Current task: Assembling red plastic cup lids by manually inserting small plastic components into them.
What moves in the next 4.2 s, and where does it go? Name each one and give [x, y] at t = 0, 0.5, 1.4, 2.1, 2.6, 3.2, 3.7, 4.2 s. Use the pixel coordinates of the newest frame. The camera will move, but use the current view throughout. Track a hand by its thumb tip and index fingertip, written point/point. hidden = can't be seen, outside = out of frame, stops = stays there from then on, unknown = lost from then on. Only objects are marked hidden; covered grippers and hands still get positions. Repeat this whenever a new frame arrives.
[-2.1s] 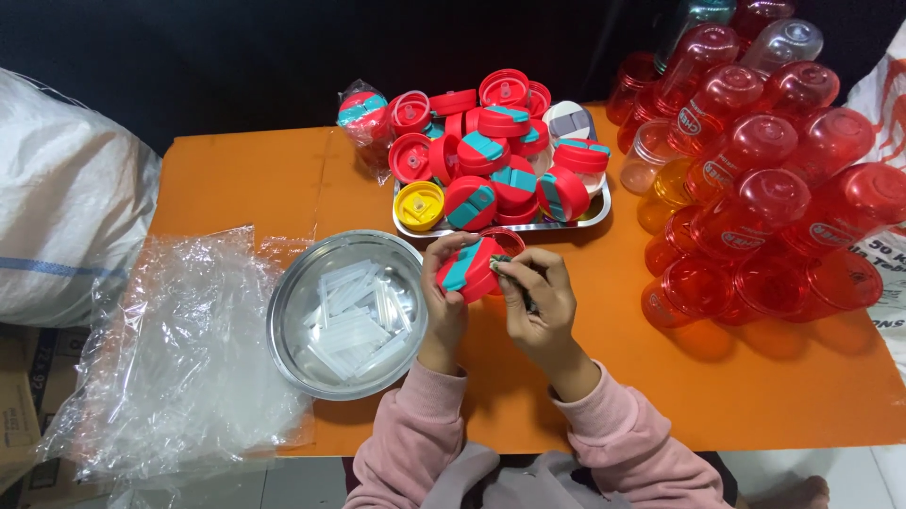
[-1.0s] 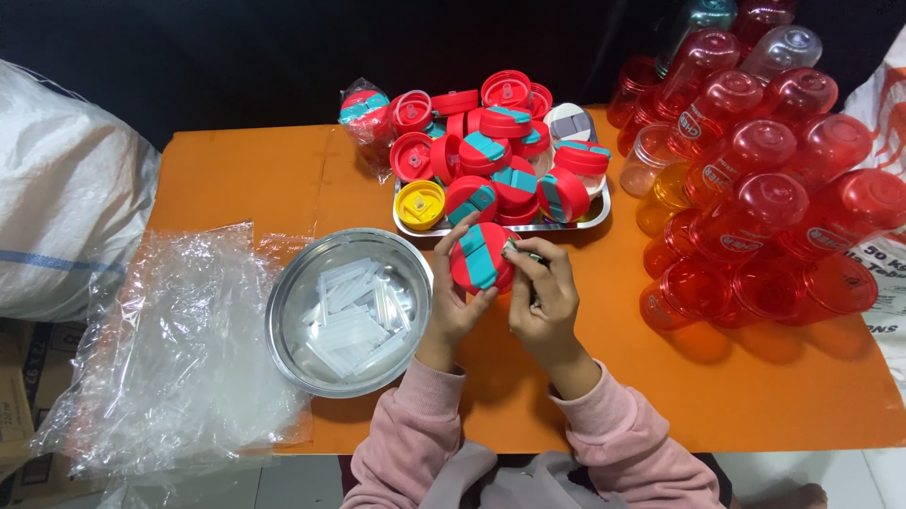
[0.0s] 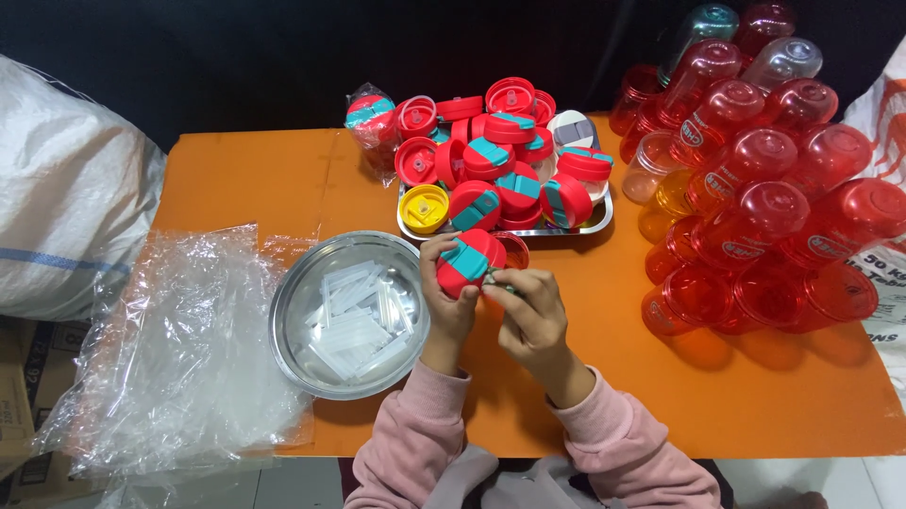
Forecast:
red cup lid with teal flip tab: [470, 263] [486, 258] [474, 261] [472, 261] [468, 262] [483, 274] [487, 277] [476, 274]
small green patterned cloth: [498, 284] [510, 274] [497, 283] [517, 278] [495, 292] [512, 294] [522, 291] [521, 285]
left hand: [472, 295]/[454, 247] [490, 288]/[468, 229] [488, 309]/[446, 229] [491, 291]/[427, 234] [455, 285]/[428, 219] [481, 305]/[468, 229] [493, 309]/[476, 231] [458, 300]/[476, 235]
right hand: [516, 289]/[484, 288] [525, 283]/[493, 280] [515, 287]/[487, 296] [526, 272]/[503, 279] [507, 291]/[488, 296] [509, 287]/[505, 291] [516, 281]/[510, 284] [513, 274]/[507, 275]

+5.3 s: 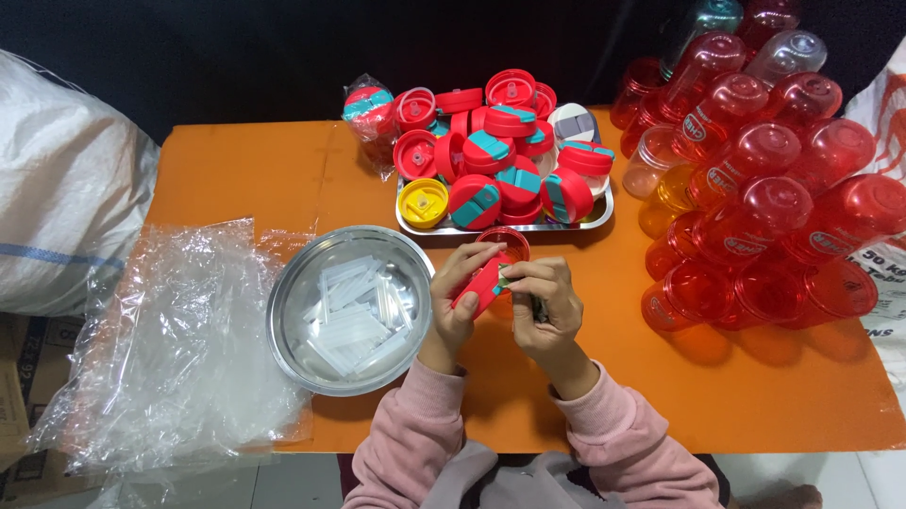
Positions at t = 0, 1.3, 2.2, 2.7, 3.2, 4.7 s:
red cup lid with teal flip tab: [483, 281] [456, 266] [465, 277] [473, 281] [478, 285] [459, 270]
small green patterned cloth: [528, 297] [473, 288] [512, 283] [496, 275] [493, 271] [464, 289]
left hand: [474, 301]/[499, 250] [409, 265]/[443, 228] [426, 261]/[468, 236] [439, 263]/[478, 239] [447, 256]/[492, 241] [419, 261]/[457, 232]
right hand: [515, 282]/[507, 290] [486, 291]/[464, 297] [504, 280]/[512, 262] [499, 279]/[487, 265] [496, 284]/[480, 267] [473, 309]/[454, 297]

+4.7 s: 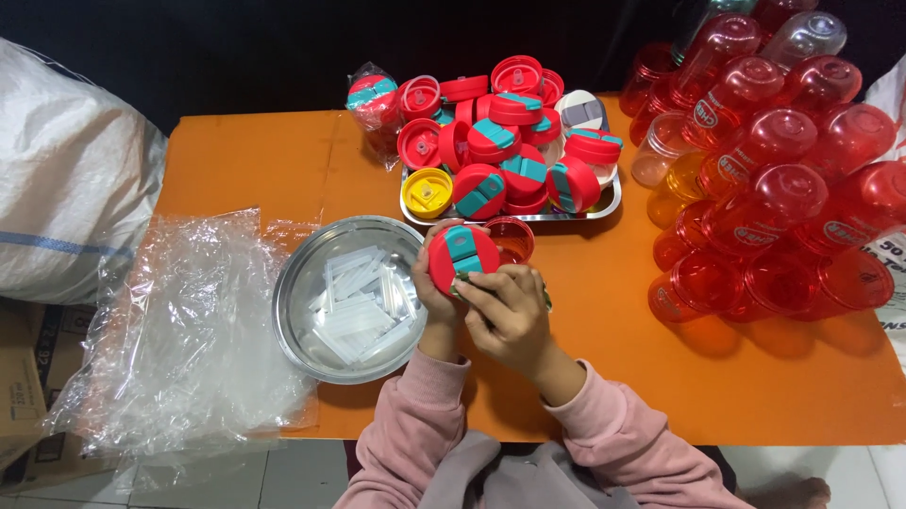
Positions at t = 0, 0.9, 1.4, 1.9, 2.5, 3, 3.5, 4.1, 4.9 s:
red cup lid with teal flip tab: [463, 260] [455, 258] [447, 255] [461, 246] [481, 262] [490, 268] [465, 251] stops
small green patterned cloth: [467, 279] [477, 269] [484, 274] [486, 278] [513, 286] [536, 278] [494, 282] [495, 280] [487, 275]
left hand: [423, 251]/[460, 222] [412, 250]/[446, 220] [405, 249]/[436, 215] [434, 253]/[460, 213] [491, 288]/[482, 224] [485, 280]/[502, 224] [458, 247]/[458, 211] [464, 254]/[448, 218] [445, 248]/[442, 218]
right hand: [476, 299]/[457, 287] [488, 281]/[472, 264] [486, 282]/[470, 269] [476, 277]/[470, 257] [503, 283]/[496, 263] [517, 273]/[521, 247] [486, 273]/[483, 263] [490, 281]/[485, 275] [486, 271]/[469, 269]

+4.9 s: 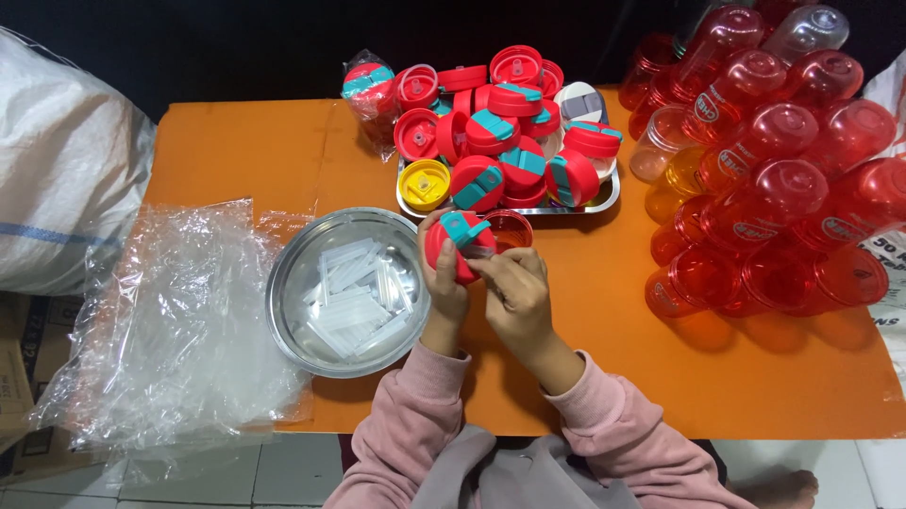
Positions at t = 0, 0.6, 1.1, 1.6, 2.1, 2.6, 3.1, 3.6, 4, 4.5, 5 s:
red cup lid with teal flip tab: [459, 246] [457, 247] [447, 245] [450, 250] [456, 247] [454, 246] [471, 245] [468, 241] [478, 239] stops
small green patterned cloth: [486, 269] [477, 264] [469, 275] [492, 309] [488, 304] [486, 280] [523, 259] [534, 252] [507, 274] [511, 259] [515, 267]
left hand: [443, 241]/[440, 210] [448, 249]/[441, 217] [434, 246]/[429, 214] [431, 256]/[429, 219] [438, 248]/[444, 214] [438, 247]/[438, 212] [457, 250]/[447, 217] [476, 254]/[439, 213] [486, 280]/[460, 208] [509, 271]/[451, 211] [487, 255]/[464, 204]
right hand: [485, 265]/[468, 263] [485, 264]/[468, 266] [478, 284]/[459, 266] [476, 289]/[461, 294] [476, 289]/[457, 279] [492, 287]/[476, 270] [501, 255]/[503, 237] [516, 245]/[519, 230] [498, 269]/[492, 259] [513, 259]/[496, 254] [509, 268]/[501, 257]

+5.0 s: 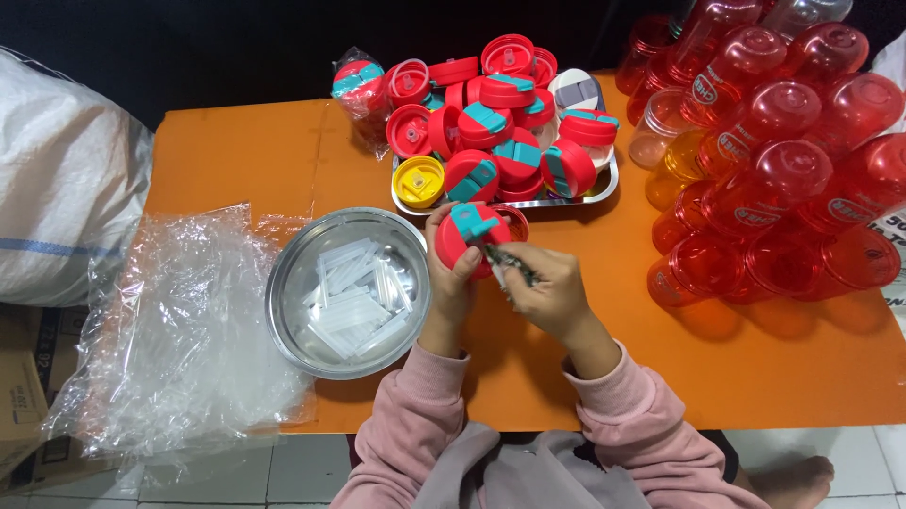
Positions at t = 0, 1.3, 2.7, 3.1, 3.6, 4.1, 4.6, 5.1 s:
red cup lid with teal flip tab: [471, 238] [478, 250] [465, 236] [489, 243] [481, 239] [487, 243] [488, 251] [490, 265]
small green patterned cloth: [511, 264] [515, 260] [510, 282] [541, 265] [529, 270] [538, 278] stops
left hand: [481, 253]/[457, 202] [466, 244]/[468, 211] [425, 253]/[421, 213] [481, 263]/[457, 205] [487, 261]/[444, 209] [479, 267]/[450, 230] [507, 272]/[473, 218] [508, 286]/[489, 239]
right hand: [505, 265]/[496, 255] [501, 252]/[494, 245] [482, 264]/[487, 239] [502, 248]/[518, 214] [478, 270]/[511, 211] [493, 271]/[511, 246] [508, 254]/[506, 242] [502, 277]/[512, 234]

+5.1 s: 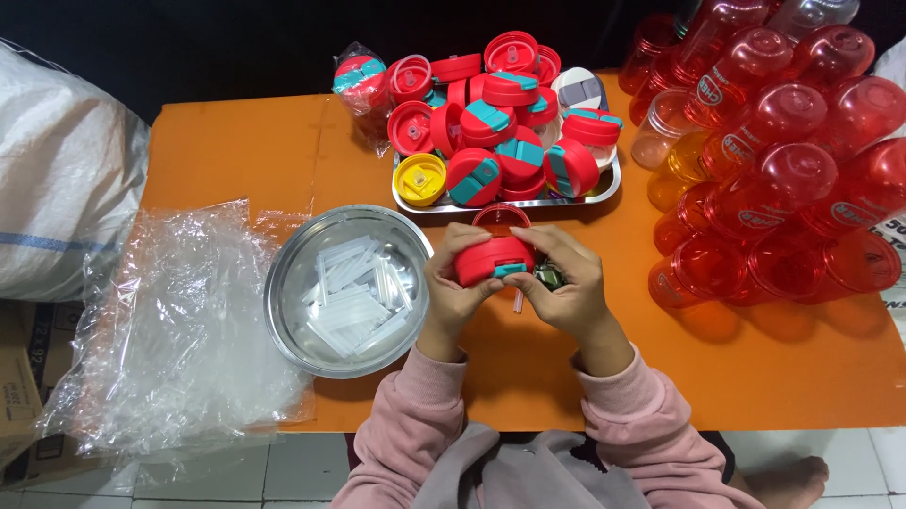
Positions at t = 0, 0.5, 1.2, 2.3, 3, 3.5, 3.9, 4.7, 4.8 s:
red cup lid with teal flip tab: [493, 262] [488, 268] [480, 249] [477, 227] [457, 243] [472, 253] [465, 245] [460, 243] [453, 241]
small green patterned cloth: [548, 276] [539, 281] [546, 263] [524, 268] [536, 265] [545, 268] [548, 258] [494, 282] [500, 268]
left hand: [510, 283]/[491, 236] [492, 277]/[481, 237] [459, 242]/[455, 221] [431, 243]/[454, 196] [462, 264]/[469, 246] [469, 249]/[475, 230] [444, 244]/[480, 214] [411, 257]/[474, 206] [414, 257]/[448, 207]
right hand: [504, 274]/[514, 231] [495, 274]/[499, 238] [497, 265]/[519, 208] [490, 260]/[496, 236] [462, 286]/[456, 260] [483, 282]/[473, 264] [528, 248]/[535, 239] [473, 270]/[474, 261] [473, 265]/[468, 253]

